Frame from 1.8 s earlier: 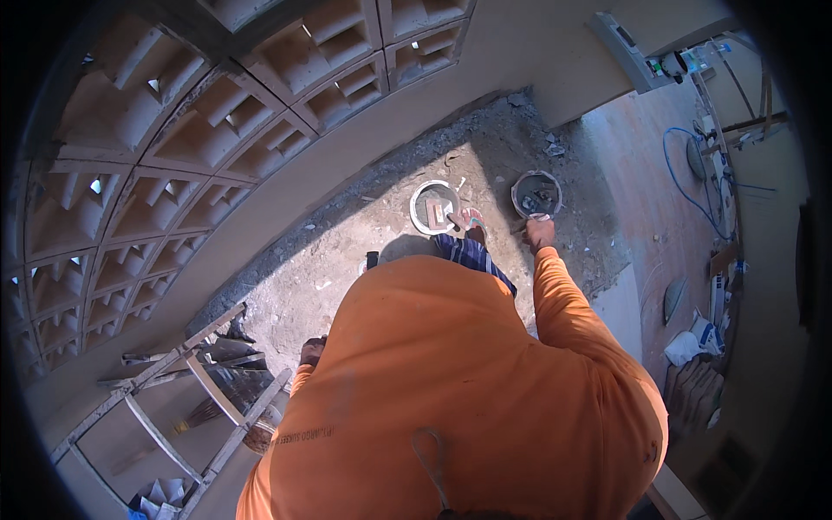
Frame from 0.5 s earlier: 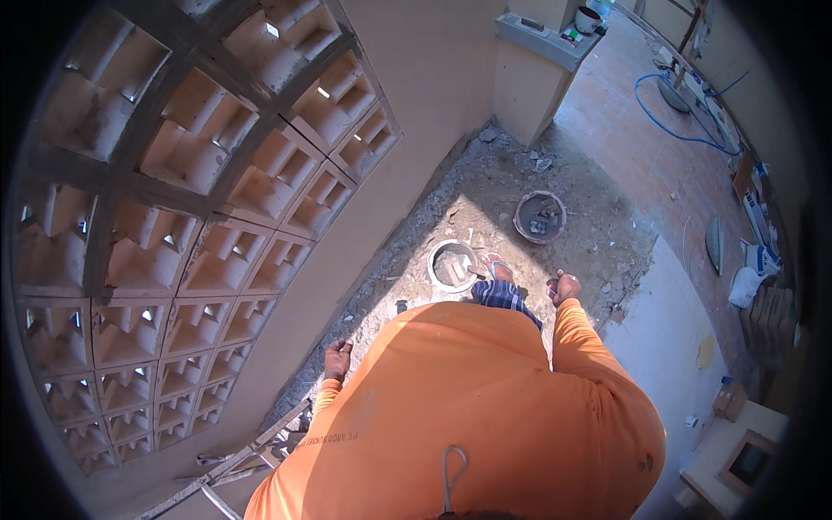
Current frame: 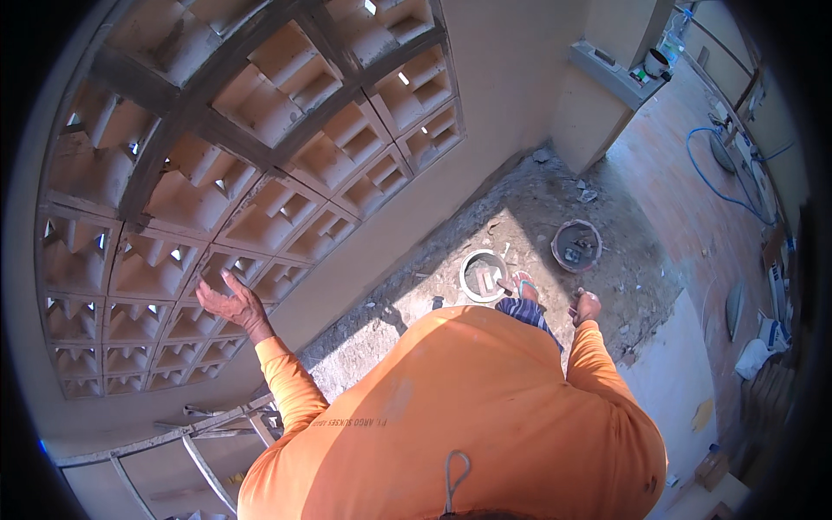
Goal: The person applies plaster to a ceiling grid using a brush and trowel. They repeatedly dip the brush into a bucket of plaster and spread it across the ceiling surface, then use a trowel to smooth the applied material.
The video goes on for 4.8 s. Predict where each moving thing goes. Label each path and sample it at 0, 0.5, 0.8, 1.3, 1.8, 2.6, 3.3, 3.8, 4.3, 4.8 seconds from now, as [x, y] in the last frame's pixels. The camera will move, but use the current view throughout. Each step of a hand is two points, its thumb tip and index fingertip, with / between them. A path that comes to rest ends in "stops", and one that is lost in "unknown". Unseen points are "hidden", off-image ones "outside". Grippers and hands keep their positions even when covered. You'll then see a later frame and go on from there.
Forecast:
paintbrush with white handle: [577, 302] [583, 323] [581, 312] [582, 289] [580, 300] [570, 257] [589, 263] [512, 153] [398, 115] [422, 157]
left hand: [226, 272]/[202, 278] [205, 269]/[181, 272] [204, 264]/[188, 262] [203, 262]/[189, 262] [199, 265]/[185, 264] [182, 252]/[164, 261] [175, 274]/[163, 280] [204, 264]/[185, 269] [210, 257]/[189, 260] [209, 256]/[188, 260]
right hand: [579, 289]/[577, 293] [586, 301]/[584, 304] [585, 292]/[583, 295] [577, 281]/[577, 289] [578, 293]/[577, 301] [570, 256]/[573, 259] [601, 269]/[595, 270] [546, 170]/[534, 158] [399, 112]/[395, 111] [424, 150]/[422, 147]

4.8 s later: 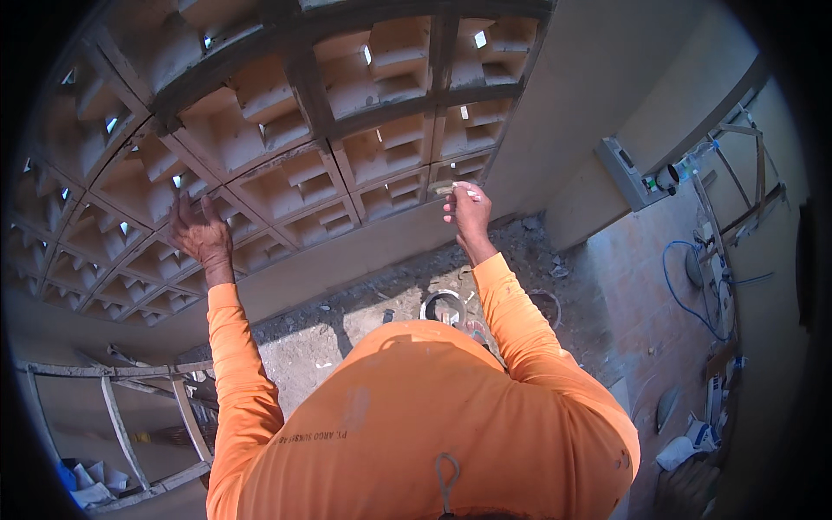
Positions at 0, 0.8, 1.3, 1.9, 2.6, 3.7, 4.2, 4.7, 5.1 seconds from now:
paintbrush with white handle: [451, 188] [421, 187] [411, 188] [331, 237] [531, 304] [543, 316] [523, 187] [491, 172] [429, 183]
right hand: [456, 183]/[454, 179] [407, 197]/[414, 187] [420, 199]/[415, 192] [345, 248]/[338, 237] [535, 305]/[533, 304] [552, 325]/[547, 323] [531, 209]/[531, 197] [496, 187]/[495, 177] [429, 193]/[432, 185]

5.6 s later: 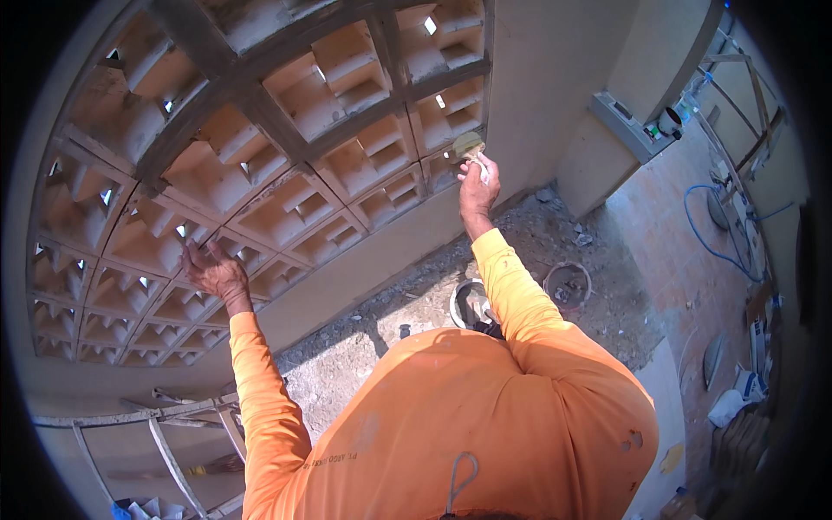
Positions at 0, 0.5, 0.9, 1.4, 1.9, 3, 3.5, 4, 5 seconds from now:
paintbrush with white handle: [472, 152] [389, 203] [328, 251] [428, 171] [337, 209] [561, 299] [565, 298] [586, 229] [344, 204]
left hand: [215, 242]/[190, 241] [217, 241]/[191, 239] [218, 241]/[191, 239] [219, 239]/[191, 240] [223, 239]/[195, 239] [179, 243]/[158, 247] [185, 222]/[159, 225] [207, 251]/[184, 249] [224, 235]/[197, 234]
right hand: [469, 164]/[473, 156] [394, 218]/[390, 206] [351, 264]/[343, 253] [425, 196]/[424, 184] [359, 241]/[342, 218] [562, 299]/[565, 302] [571, 300]/[570, 302] [600, 250]/[598, 239] [364, 205]/[348, 202]

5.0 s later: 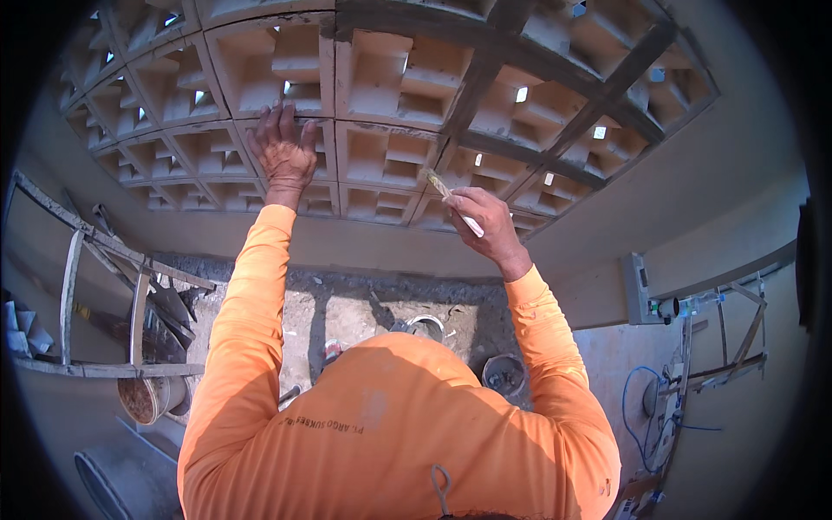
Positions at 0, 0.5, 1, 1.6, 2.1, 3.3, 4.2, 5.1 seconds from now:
paintbrush with white handle: [447, 195] [449, 197] [415, 246] [424, 217] [410, 241] [409, 222] [495, 247] [496, 229]
left hand: [313, 127]/[291, 103] [314, 126]/[292, 102] [313, 127]/[291, 102] [310, 133]/[289, 106] [310, 128]/[289, 103] [304, 128]/[285, 102] [301, 126]/[279, 100] [296, 127]/[277, 103]
right hand: [460, 209]/[455, 197] [457, 215]/[456, 198] [420, 252]/[412, 242] [430, 235]/[425, 224] [401, 246]/[413, 242] [411, 242]/[413, 226] [487, 250]/[490, 244] [490, 227]/[493, 220]

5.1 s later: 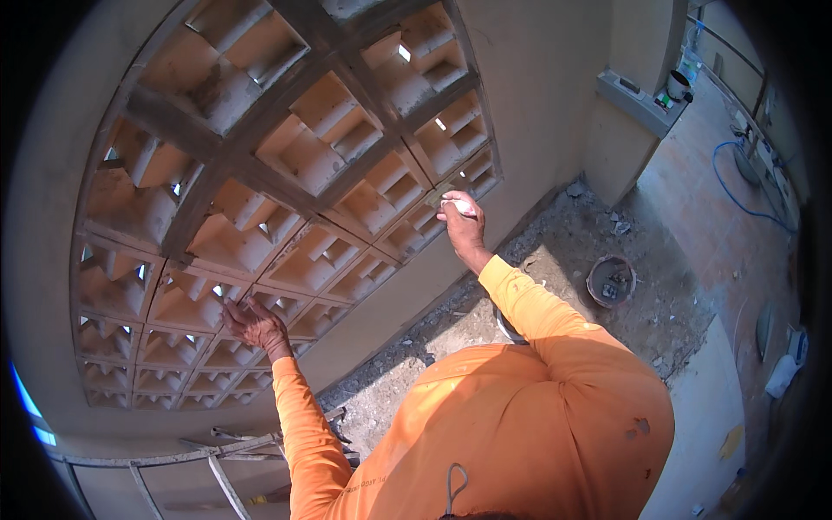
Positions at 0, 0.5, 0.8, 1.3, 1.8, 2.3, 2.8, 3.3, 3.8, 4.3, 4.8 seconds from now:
paintbrush with white handle: [455, 204] [442, 200] [506, 238] [570, 227] [533, 240] [492, 253] [482, 270] [488, 264] [465, 267] [442, 289] [464, 296]
hoe with wooden handle: [438, 459] [438, 459] [438, 459] [438, 459] [480, 455] [441, 486] outside outside outside [360, 515] outside
left hand: [252, 299]/[227, 300] [258, 295]/[228, 296] [297, 390]/[273, 385] [415, 471]/[441, 469] [478, 452]/[477, 457] [442, 498]/[445, 498] outside outside outside outside outside
right hand: [449, 207]/[446, 200] [445, 218]/[441, 208] [515, 243]/[509, 238] [565, 223]/[566, 225] [511, 250]/[509, 249] [480, 252]/[482, 252] [472, 269]/[473, 270] [475, 266]/[479, 268] [455, 264]/[459, 269] [443, 291]/[441, 295] [458, 288]/[453, 292]

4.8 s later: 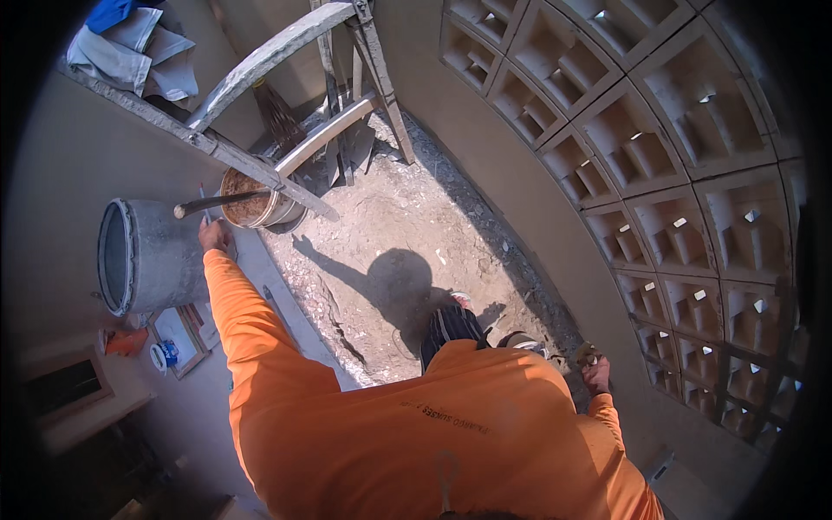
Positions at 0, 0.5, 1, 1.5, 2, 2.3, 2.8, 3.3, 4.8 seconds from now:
paintbrush with white handle: [588, 357] [560, 389] [458, 454] [488, 446] [527, 422] [526, 426] [587, 443] [675, 414] [666, 358]
left hand: [219, 218]/[208, 217] [456, 280]/[453, 265] [709, 242]/[727, 214] [700, 167]/[702, 135] [715, 187]/[717, 153] [711, 172]/[711, 134] [696, 222]/[714, 194] [687, 222]/[707, 198] [684, 230]/[711, 210]
right hand: [594, 352]/[592, 348] [553, 391]/[558, 386] [457, 453]/[453, 453] [492, 444]/[488, 447] [531, 418]/[529, 419] [524, 431]/[522, 427] [575, 458]/[581, 451] [667, 427]/[672, 419] [665, 361]/[668, 357]

